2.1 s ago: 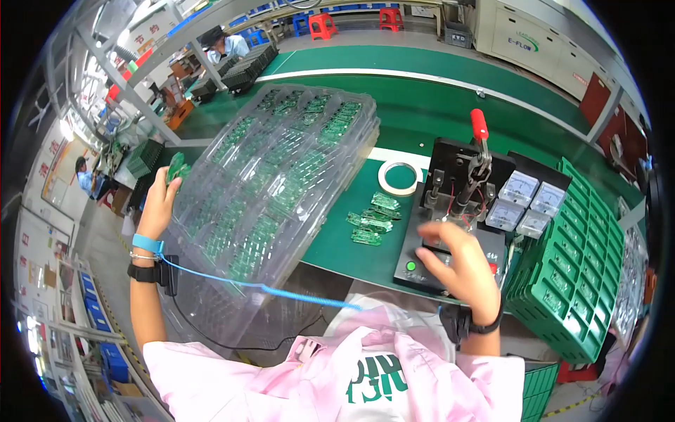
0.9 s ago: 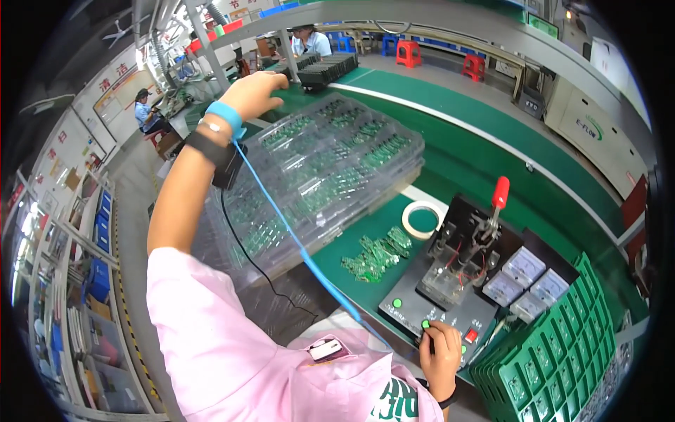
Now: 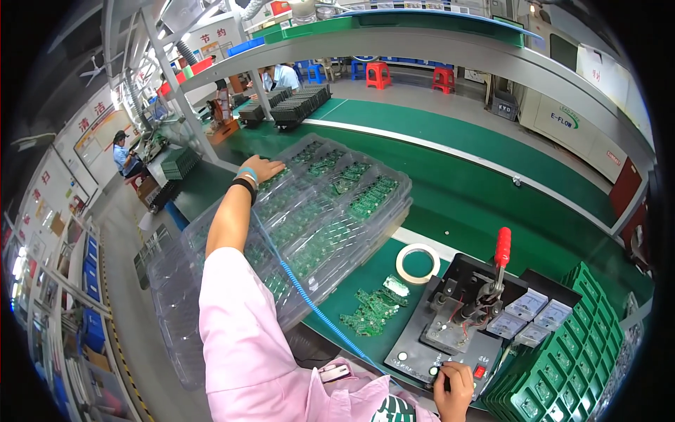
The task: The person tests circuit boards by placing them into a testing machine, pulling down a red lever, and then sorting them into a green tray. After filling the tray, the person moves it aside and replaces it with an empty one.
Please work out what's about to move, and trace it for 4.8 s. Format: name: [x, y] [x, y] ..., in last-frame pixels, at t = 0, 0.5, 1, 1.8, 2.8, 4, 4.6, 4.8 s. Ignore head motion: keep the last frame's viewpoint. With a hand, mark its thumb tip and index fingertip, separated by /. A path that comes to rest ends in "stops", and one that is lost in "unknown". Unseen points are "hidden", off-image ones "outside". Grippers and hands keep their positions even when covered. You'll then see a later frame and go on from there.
clear plastic compartment tray: [274, 241] [274, 241] [274, 241] [274, 241] [274, 241] [274, 241] [274, 241] [250, 259]
bunch of green circuit boards: [272, 179] [274, 176] [269, 178] hidden [363, 243] [394, 282] [387, 290] [387, 290]
left hand: [267, 173]/[281, 166] [271, 170]/[277, 171] [255, 185]/[272, 171] [257, 186]/[266, 173] [352, 249]/[361, 235] [390, 287]/[398, 264] [187, 341]/[167, 333] [187, 346]/[183, 345]
right hand: [443, 373]/[447, 368] [441, 374]/[444, 369] [443, 373]/[445, 369] [434, 376]/[439, 370] [422, 363]/[428, 359] [437, 374]/[439, 369] [443, 373]/[444, 369] [446, 371]/[446, 367]

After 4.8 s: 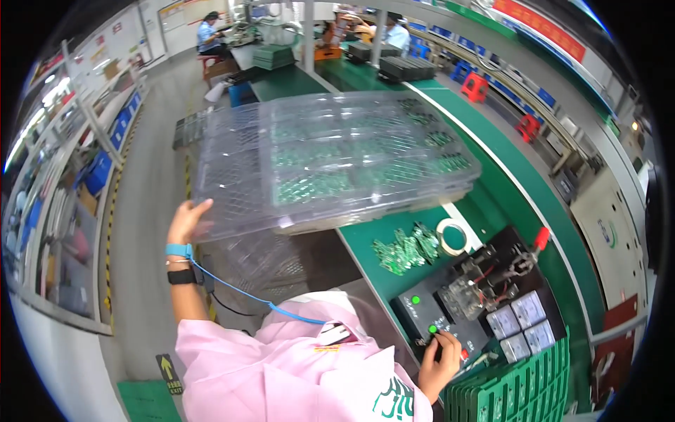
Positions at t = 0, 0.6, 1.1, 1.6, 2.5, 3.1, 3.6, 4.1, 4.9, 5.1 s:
clear plastic compartment tray: [311, 158] [237, 134] [164, 229] [234, 251] hidden hidden hidden hidden hidden hidden
red clamp lever: [542, 238] [542, 238] [542, 238] [542, 238] [542, 238] [542, 238] [542, 238] [542, 238] [491, 290] [486, 291]
left hand: [208, 203]/[200, 202] [169, 224]/[164, 215] [171, 257]/[160, 260] [215, 277]/[204, 281] [374, 268]/[382, 263] [380, 266]/[386, 260] [428, 297]/[438, 300] [423, 323]/[442, 308] [390, 330]/[408, 326] [401, 300]/[415, 294]
right hand: [434, 341]/[437, 337] [440, 339]/[443, 335] [442, 339]/[444, 333] [445, 347]/[448, 343] [427, 335]/[432, 334] [426, 333]/[430, 331] [426, 334]/[432, 333] [428, 336]/[432, 337] [474, 320]/[504, 278] [416, 345]/[440, 333]

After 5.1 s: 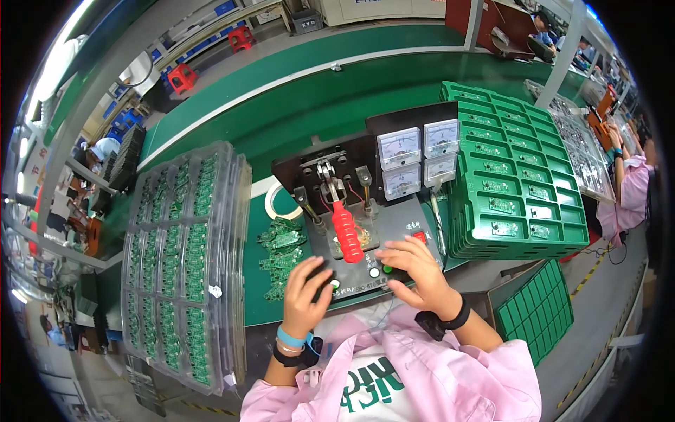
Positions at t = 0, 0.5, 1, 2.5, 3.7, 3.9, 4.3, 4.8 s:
small green circuit board: [356, 238] [356, 238] [356, 238] [424, 246] [572, 236] stops
small green circuit board: hidden hidden hidden [295, 269] [283, 271] [284, 269] [282, 275] [302, 274]
left hand: [334, 289]/[331, 274] [330, 281]/[318, 249] [331, 286]/[329, 253] [295, 270]/[293, 262] [277, 274]/[275, 266] [279, 272]/[275, 265] [271, 277]/[269, 270] [298, 282]/[301, 275]
right hand: [386, 298]/[382, 269] [388, 295]/[380, 280] [360, 257]/[352, 209] [424, 242]/[430, 231] [571, 228]/[573, 229] [571, 230]/[571, 227] [572, 235]/[568, 231] [541, 256]/[542, 249]

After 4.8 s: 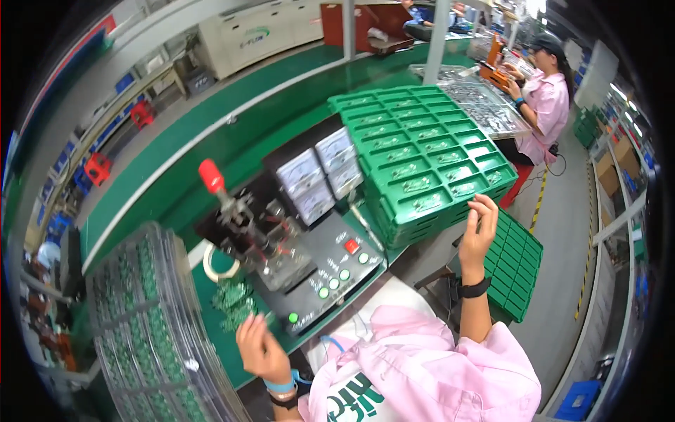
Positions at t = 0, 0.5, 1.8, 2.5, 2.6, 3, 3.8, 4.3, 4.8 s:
red clamp lever: [211, 176] [211, 176] [211, 176] [268, 274] [201, 184] [208, 183] [208, 183] [208, 183] [257, 263]
small green circuit board: [259, 319] [294, 270] [292, 273] [292, 273] [292, 273] [292, 273] [361, 254] [494, 157] [480, 163]
left hand: [262, 328]/[261, 321] [306, 288]/[302, 270] [286, 325]/[271, 323] [287, 324]/[265, 297] [283, 328]/[262, 306] [259, 350]/[248, 342] [302, 291]/[300, 276] [340, 312]/[321, 285] [292, 278]/[295, 265]
right hand: [476, 210]/[474, 204] [427, 263]/[426, 257] [355, 308]/[346, 297] [262, 272]/[227, 213] [198, 184]/[188, 118] [324, 240]/[319, 231] [379, 251]/[379, 240] [494, 150]/[498, 140] [483, 155]/[477, 150]

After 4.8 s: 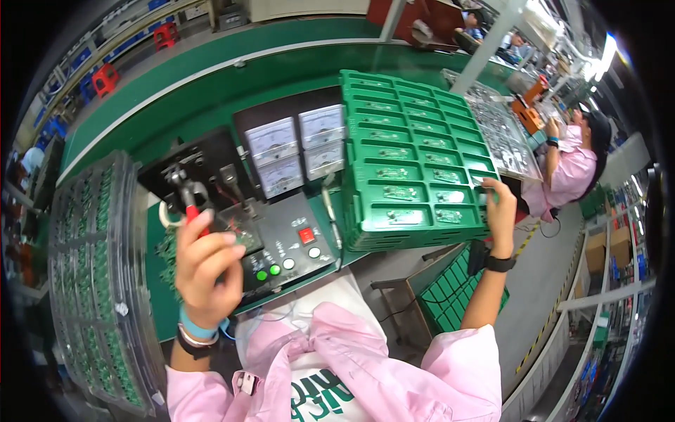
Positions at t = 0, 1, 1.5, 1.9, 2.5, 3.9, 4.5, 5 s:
red clamp lever: [197, 224] [244, 233] [223, 214] [205, 105] [205, 105] [149, 154] [172, 122] [172, 122]
small green circuit board: [244, 242] [244, 242] [244, 242] [244, 242] [274, 230] hidden hidden hidden
small green circuit board: hidden hidden hidden [180, 292] [234, 262] [237, 247] stops
left hand: [234, 249]/[235, 239] [238, 295]/[221, 249] [242, 300]/[220, 251] [198, 299]/[186, 290] [231, 277]/[231, 264] [209, 200]/[182, 165] [231, 282]/[219, 255] [230, 285]/[203, 257]
right hand: [490, 189]/[486, 181] [300, 295]/[284, 278] [188, 219]/[167, 134] [279, 167]/[278, 148] [285, 233]/[288, 218] [455, 219]/[458, 209] [301, 282]/[294, 254] [289, 292]/[283, 275]

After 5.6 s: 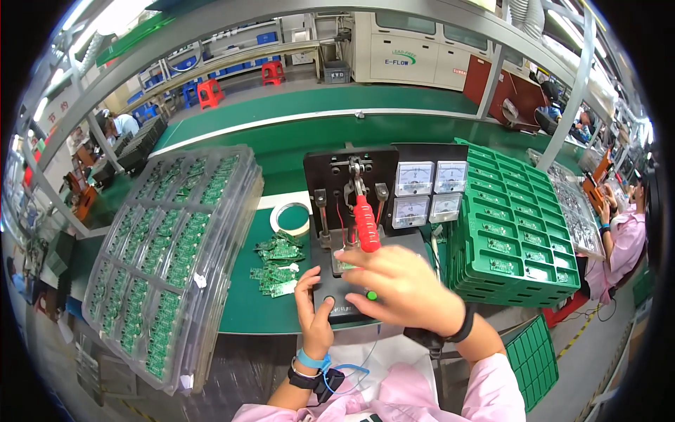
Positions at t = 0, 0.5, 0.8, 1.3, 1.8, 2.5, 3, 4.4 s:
red clamp lever: [366, 225] [366, 225] [366, 225] [366, 225] [366, 225] [366, 225] [366, 225] [355, 121]
small green circuit board: [348, 262] [348, 262] [352, 262] [432, 294] [554, 229] hidden hidden hidden
small green circuit board: hidden hidden [273, 288] [262, 291] [356, 261] [367, 259] [359, 260] [359, 260]
left hand: [331, 300]/[318, 275] [297, 298]/[292, 287] [290, 293]/[287, 284] [253, 288]/[257, 284] [338, 278]/[352, 265] [380, 297]/[371, 260] [352, 318]/[353, 299] [353, 316]/[351, 302]
right hand: [359, 297]/[343, 269] [402, 225]/[403, 215] [369, 260]/[373, 247] [433, 282]/[437, 265] [560, 224]/[560, 224] [390, 200]/[400, 164] [390, 302]/[391, 267] [354, 208]/[345, 159]

